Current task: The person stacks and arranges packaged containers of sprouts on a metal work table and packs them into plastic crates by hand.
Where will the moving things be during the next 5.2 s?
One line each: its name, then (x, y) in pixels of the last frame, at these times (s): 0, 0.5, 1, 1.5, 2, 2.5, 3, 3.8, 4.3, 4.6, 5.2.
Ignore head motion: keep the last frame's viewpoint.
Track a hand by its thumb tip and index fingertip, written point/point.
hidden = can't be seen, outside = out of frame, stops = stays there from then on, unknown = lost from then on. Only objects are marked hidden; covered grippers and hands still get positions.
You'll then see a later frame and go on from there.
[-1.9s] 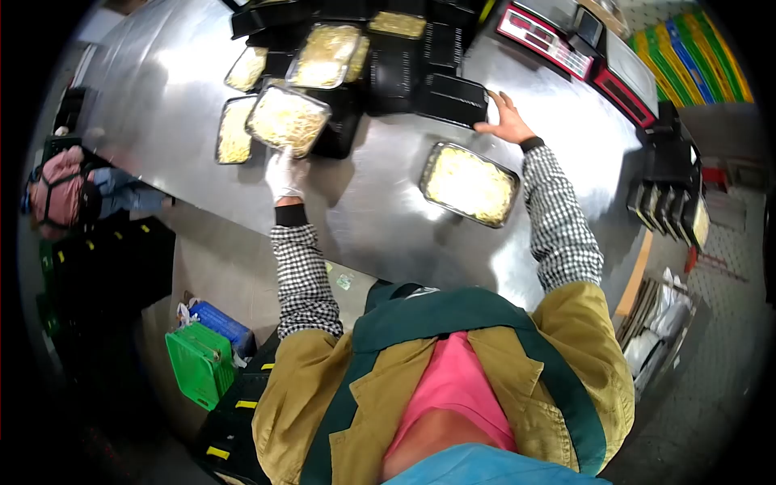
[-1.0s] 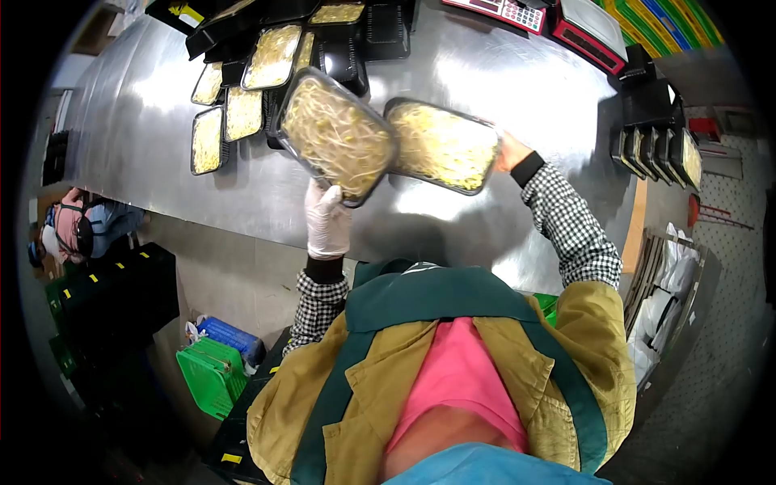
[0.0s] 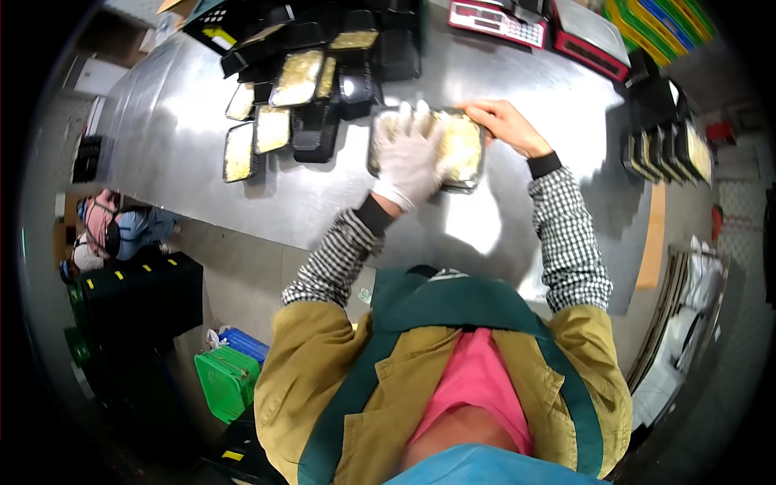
black tray of sprouts: (430, 145) (406, 149) (437, 152) hidden hidden hidden hidden hidden hidden hidden hidden
black tray of sprouts: (353, 41) (347, 39) (377, 73) (442, 129) (424, 124) (633, 187) (685, 186) (682, 181) (697, 193) stops
left hand: (447, 155)/(438, 117) (445, 163)/(435, 134) (407, 147)/(394, 118) (459, 146)/(459, 99) (457, 147)/(463, 97) (671, 224)/(687, 198) (710, 216)/(716, 192) (703, 205)/(712, 187) (706, 184)/(714, 163) (562, 212)/(556, 185) (245, 171)/(245, 187)
right hand: (468, 106)/(458, 105) (347, 55)/(349, 40) (445, 74)/(447, 60) (514, 145)/(499, 138) (459, 173)/(465, 175) (613, 220)/(612, 218) (655, 220)/(651, 223) (652, 222)/(648, 225) (723, 241)/(729, 242) (616, 204)/(615, 197) (324, 92)/(339, 85)

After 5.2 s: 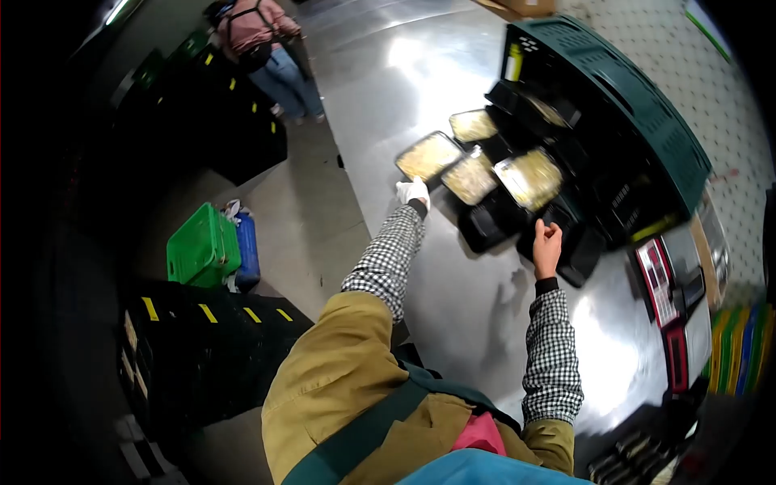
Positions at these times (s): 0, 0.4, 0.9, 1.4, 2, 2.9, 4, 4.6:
black tray of sprouts: (429, 158) (411, 165) (488, 300) (492, 320) hidden hidden hidden hidden
black tray of sprouts: (529, 179) (514, 214) hidden hidden hidden hidden hidden hidden
black tray of sprouts: (582, 255) (582, 255) (582, 256) (586, 293) (491, 330) hidden hidden hidden
black tray of sprouts: (470, 178) (470, 178) (470, 178) (470, 178) (453, 179) (498, 325) hidden hidden
black tray of sprouts: (548, 233) (548, 233) (548, 233) (548, 233) (548, 233) (550, 238) (518, 326) (519, 331)
left hand: (416, 176)/(402, 183) (384, 167)/(391, 170) (466, 265)/(471, 258) (461, 208)/(437, 198) (426, 169)/(429, 172) (488, 278)/(492, 280) (524, 346)/(553, 316) (538, 399)/(571, 374)
right hand: (540, 221)/(549, 224) (534, 227)/(534, 225) (570, 270)/(591, 269) (603, 297)/(598, 294) (543, 336)/(522, 346) (546, 247)/(571, 238) (541, 364)/(536, 357) (518, 380)/(523, 374)

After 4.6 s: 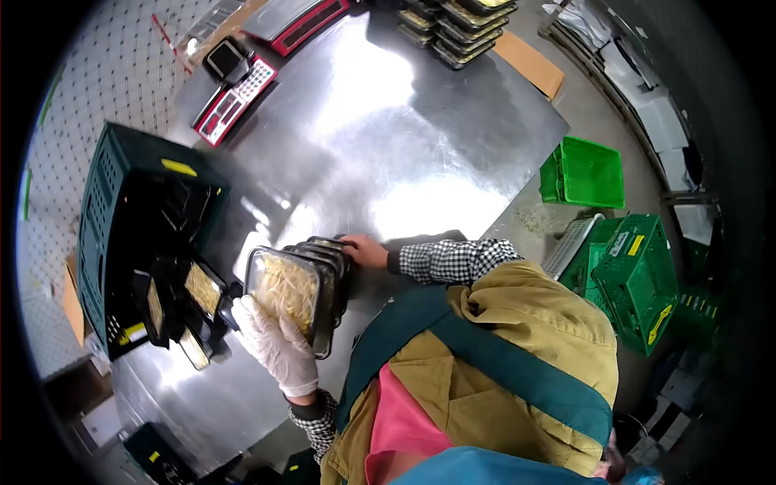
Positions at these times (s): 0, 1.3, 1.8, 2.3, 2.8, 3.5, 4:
black tray of sprouts: outside outside outside outside (471, 6) (497, 32) (519, 55)
stack of black sprout trays: (424, 18) (424, 18) (424, 18) (424, 18) outside (435, 1) (455, 30)
black tray of sprouts: (284, 293) (504, 36) (522, 37) (525, 33) (517, 47) (546, 81) (567, 105)
left hand: (283, 316)/(246, 298) (544, 27)/(541, 5) (538, 22)/(535, 4) (386, 39)/(389, 40) (410, 38)/(409, 34) (429, 56)/(429, 52) (448, 76)/(448, 64)
right hand: (344, 247)/(339, 242) (516, 75)/(521, 71) (533, 84)/(525, 87) (538, 79)/(525, 88) (520, 82)/(516, 77) (542, 113)/(535, 108) (550, 150)/(544, 147)

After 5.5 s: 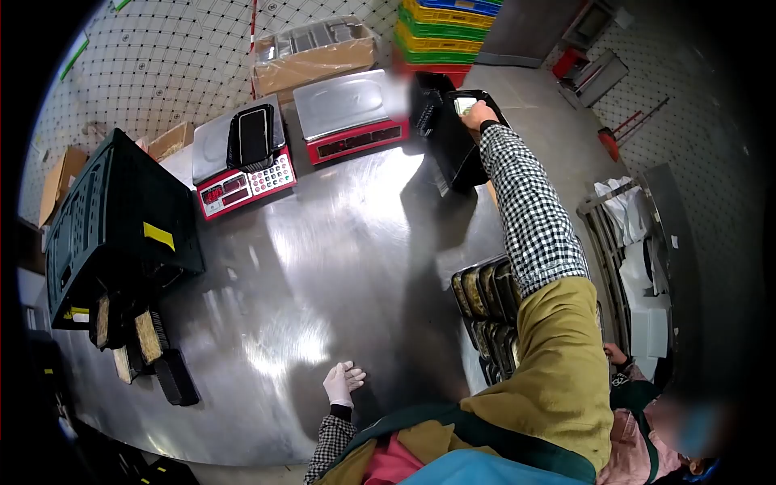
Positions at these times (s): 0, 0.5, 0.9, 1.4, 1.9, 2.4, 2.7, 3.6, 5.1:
black tray of sprouts: (176, 377) (176, 377) (176, 377) (176, 377) (176, 377) (176, 377) (203, 383) (283, 402) hidden
black tray of sprouts: (149, 336) (149, 336) (149, 336) (149, 336) (149, 336) (149, 336) (149, 336) (159, 335) (248, 391)
bundle of white labels: (466, 108) (510, 106) (527, 103) (635, 125) hidden hidden hidden hidden hidden
left hand: (339, 363)/(350, 366) (339, 364)/(351, 366) (340, 365)/(351, 365) (344, 367)/(351, 365) (372, 382)/(376, 378) (191, 393)/(176, 389) (201, 412)/(189, 400) (159, 359)/(167, 353) (137, 381)/(139, 381)
right hand: (458, 116)/(477, 108) (517, 85)/(504, 88) (538, 79)/(526, 80) (653, 134)/(621, 134) (435, 332)/(411, 309) (288, 442)/(284, 432) (270, 451)/(268, 432) (279, 401)/(286, 397) (157, 347)/(164, 340)

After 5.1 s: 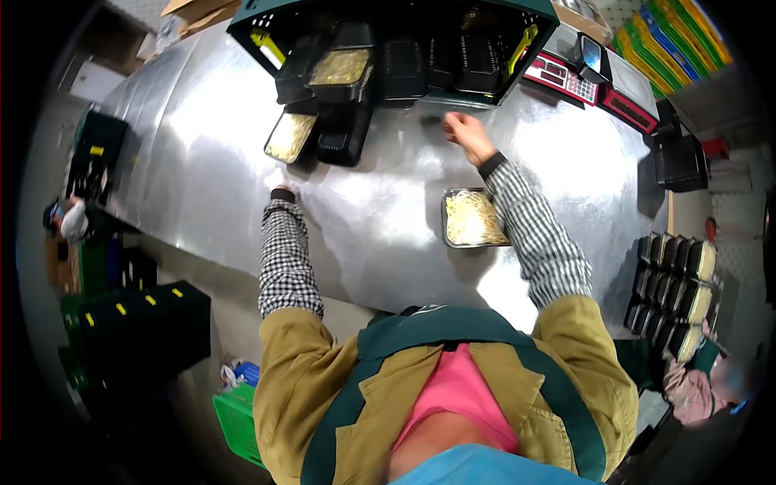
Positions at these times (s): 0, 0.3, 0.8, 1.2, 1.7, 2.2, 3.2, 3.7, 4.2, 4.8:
black tray of sprouts: (290, 136) (290, 136) (308, 206) (467, 191) (508, 229) (508, 227) hidden hidden hidden hidden
black tray of sprouts: (403, 69) (434, 67) (482, 211) (528, 237) hidden hidden hidden hidden hidden hidden
black tray of sprouts: (339, 68) (339, 68) (339, 68) (339, 68) (339, 68) (344, 72) (536, 234) (502, 198) (601, 186) (641, 225)
left hand: (281, 160)/(283, 161) (277, 152)/(275, 149) (285, 223)/(289, 209) (393, 189)/(399, 164) (450, 195)/(450, 179) (314, 78)/(321, 79) (524, 247)/(550, 210) (545, 239)/(570, 204) (623, 215)/(641, 191) (640, 234)/(654, 199)
right hand: (444, 116)/(443, 118) (420, 76)/(418, 80) (532, 238)/(524, 223) (539, 253)/(531, 239) (532, 253)/(539, 227) (550, 250)/(563, 223) (531, 251)/(526, 261) (483, 230)/(484, 222) (563, 237)/(562, 237) (614, 353)/(609, 350)

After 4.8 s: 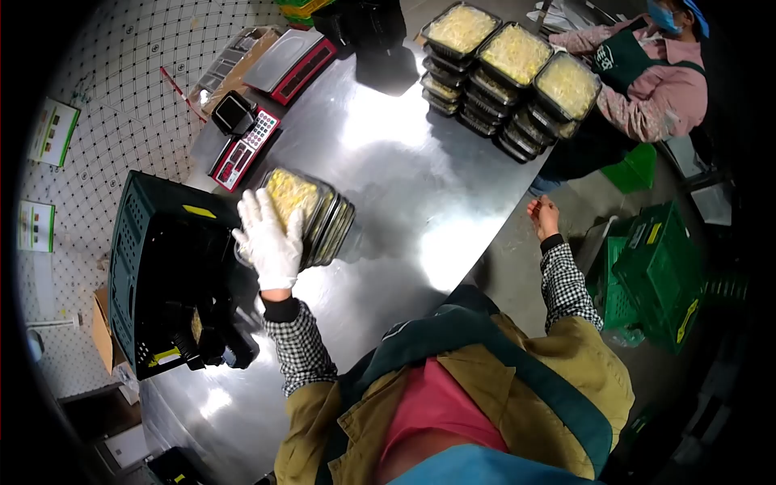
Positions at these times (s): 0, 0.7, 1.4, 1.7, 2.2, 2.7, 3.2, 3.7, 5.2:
black tray of sprouts: (285, 212) (265, 218) (283, 224) (269, 376) (221, 475) (184, 469) (159, 446) (157, 443) (153, 442)
dark green plastic crate: (170, 269) (170, 269) (170, 269) (170, 269) (170, 269) (170, 269) (170, 269) (170, 269) (179, 320)
left hand: (298, 210)/(261, 188) (288, 221)/(259, 211) (304, 228)/(266, 225) (288, 390)/(255, 380) (225, 470)/(210, 466) (188, 463)/(179, 456) (161, 444)/(156, 438) (161, 444)/(155, 436) (156, 393)/(152, 389)
right hand: (542, 195)/(536, 201) (351, 237)/(351, 236) (347, 228)/(343, 227) (321, 335)/(319, 331) (257, 430)/(258, 430) (216, 441)/(214, 438) (197, 425)/(197, 424) (196, 431)/(198, 427) (149, 384)/(148, 369)

